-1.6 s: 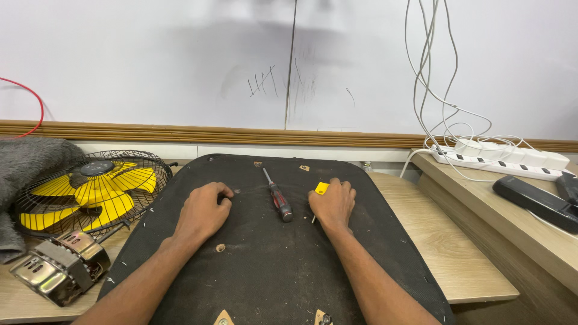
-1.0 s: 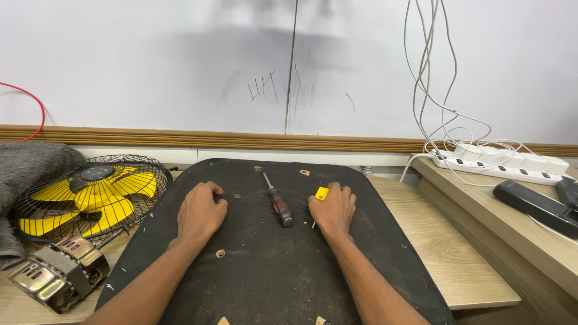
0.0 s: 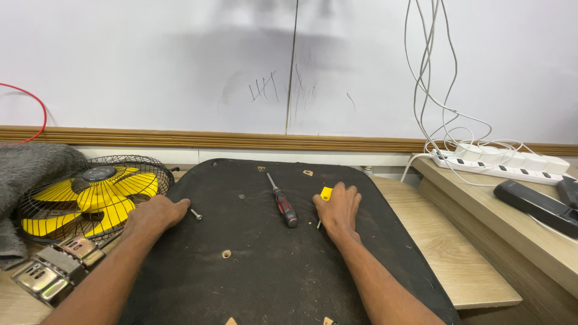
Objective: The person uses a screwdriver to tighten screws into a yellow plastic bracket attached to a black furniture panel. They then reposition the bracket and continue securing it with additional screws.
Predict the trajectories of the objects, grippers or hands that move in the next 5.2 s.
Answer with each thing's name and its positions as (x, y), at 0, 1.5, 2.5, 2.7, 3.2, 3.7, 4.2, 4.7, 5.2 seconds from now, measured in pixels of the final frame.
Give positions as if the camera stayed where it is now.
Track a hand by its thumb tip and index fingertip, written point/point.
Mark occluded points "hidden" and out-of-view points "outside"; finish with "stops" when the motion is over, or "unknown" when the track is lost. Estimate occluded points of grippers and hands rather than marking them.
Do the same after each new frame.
black padded chair panel: (282, 246) (262, 235) (258, 235) (257, 234) (245, 233) (240, 232) stops
red and black screwdriver: (283, 203) (283, 203) (283, 203) (283, 203) (283, 203) (283, 203) (283, 203) (283, 203) (269, 190)
yellow plastic bracket: (326, 193) (306, 186) (306, 185) (304, 184) (295, 182) (292, 181) (302, 186) (318, 194) (318, 194)
left hand: (187, 202)/(164, 210) (154, 182)/(126, 198) (152, 179)/(126, 201) (147, 178)/(112, 198) (133, 173)/(121, 193) (130, 170)/(117, 191) (140, 172)/(104, 178) (234, 181)/(220, 169) (232, 183)/(226, 172)
right hand: (317, 199)/(336, 193) (299, 190)/(315, 183) (301, 188)/(312, 182) (299, 187)/(310, 180) (290, 185)/(301, 176) (288, 185)/(297, 177) (289, 183)/(298, 178) (265, 177)/(274, 185) (258, 198)/(269, 191)

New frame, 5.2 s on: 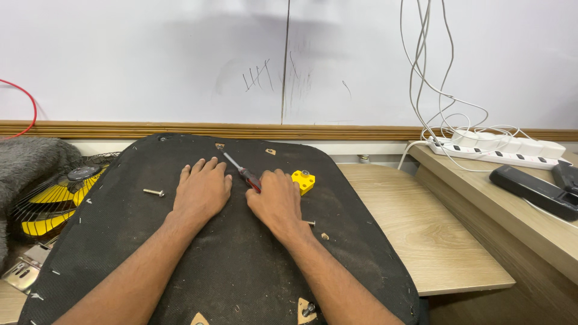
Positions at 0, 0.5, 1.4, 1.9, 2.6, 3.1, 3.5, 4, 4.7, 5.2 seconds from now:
red and black screwdriver: (250, 179) (290, 151) (326, 118) (322, 119) (302, 121) (290, 127) (305, 127) stops
left hand: (227, 177)/(221, 167) (269, 184)/(258, 175) (299, 194)/(288, 177) (299, 193)/(287, 173) (305, 108)/(306, 88) (292, 104)/(283, 81) (302, 101)/(308, 79) (306, 96)/(302, 99) (312, 98)/(311, 98) (315, 92)/(308, 102)
right hand: (253, 192)/(264, 185) (290, 153)/(295, 153) (319, 103)/(330, 108) (313, 106)/(325, 111) (304, 132)/(316, 123) (304, 171)/(305, 161) (305, 168)/(307, 161) (303, 170)/(306, 162) (303, 163)/(308, 162) (305, 163)/(305, 163)

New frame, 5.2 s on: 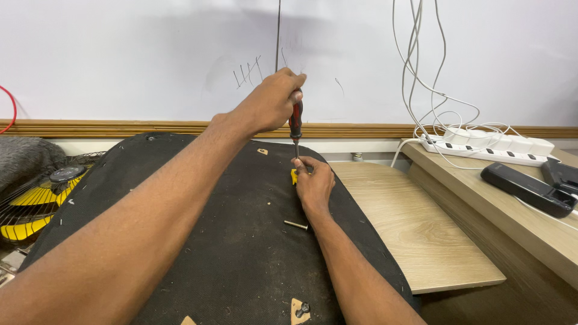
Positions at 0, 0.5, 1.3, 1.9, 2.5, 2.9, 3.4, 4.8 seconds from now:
red and black screwdriver: (295, 122) (294, 122) (282, 124) (297, 123) (297, 130) (304, 129) (302, 133) (314, 135)
left hand: (305, 89)/(298, 99) (306, 97)/(297, 95) (294, 95)/(267, 102) (305, 97)/(299, 95) (311, 103)/(304, 97) (319, 108)/(301, 107) (314, 110)/(333, 94) (329, 114)/(334, 107)

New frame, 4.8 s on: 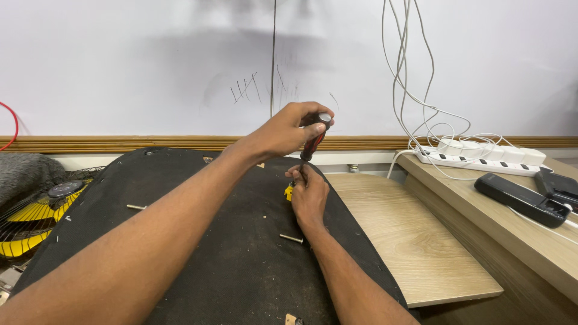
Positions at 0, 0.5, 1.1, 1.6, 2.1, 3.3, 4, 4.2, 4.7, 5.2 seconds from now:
red and black screwdriver: (311, 146) (304, 144) (309, 141) (300, 148) (309, 144) (307, 143) (306, 136) (302, 133) stops
left hand: (324, 126)/(330, 119) (323, 128)/(303, 120) (330, 122)/(323, 110) (311, 133)/(320, 113) (324, 134)/(319, 116) (329, 146)/(304, 130) (322, 132)/(306, 118) (316, 130)/(298, 121) (303, 127)/(306, 121) (307, 137)/(301, 127)

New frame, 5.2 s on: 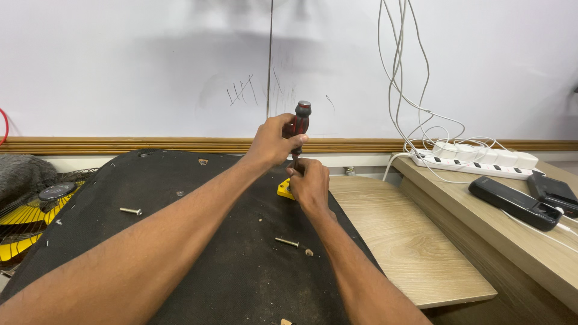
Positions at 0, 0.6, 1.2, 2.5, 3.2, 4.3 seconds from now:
red and black screwdriver: (298, 135) (305, 136) (307, 136) (276, 134) (236, 140) (243, 171)
left hand: (304, 139)/(297, 129) (311, 147)/(298, 136) (313, 149)/(297, 136) (298, 143)/(272, 140) (252, 146)/(232, 147) (243, 183)/(230, 174)
right hand: (289, 169)/(291, 171) (292, 168)/(295, 166) (292, 172)/(291, 173) (268, 200)/(292, 181) (286, 187)/(297, 182) (288, 187)/(292, 182)

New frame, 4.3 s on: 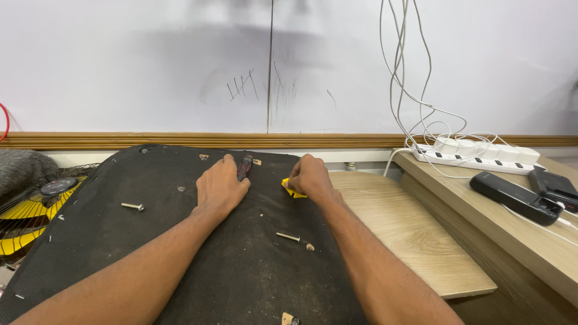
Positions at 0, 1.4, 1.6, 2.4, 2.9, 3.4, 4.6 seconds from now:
yellow plastic bracket: (291, 188) (287, 183) (287, 194) (285, 184) (289, 194) (285, 183) (281, 169)
left hand: (244, 181)/(230, 172) (244, 182)/(231, 174) (245, 182)/(232, 174) (245, 181)/(231, 173) (245, 182)/(231, 174) (244, 182)/(232, 173) (259, 169)/(264, 168)

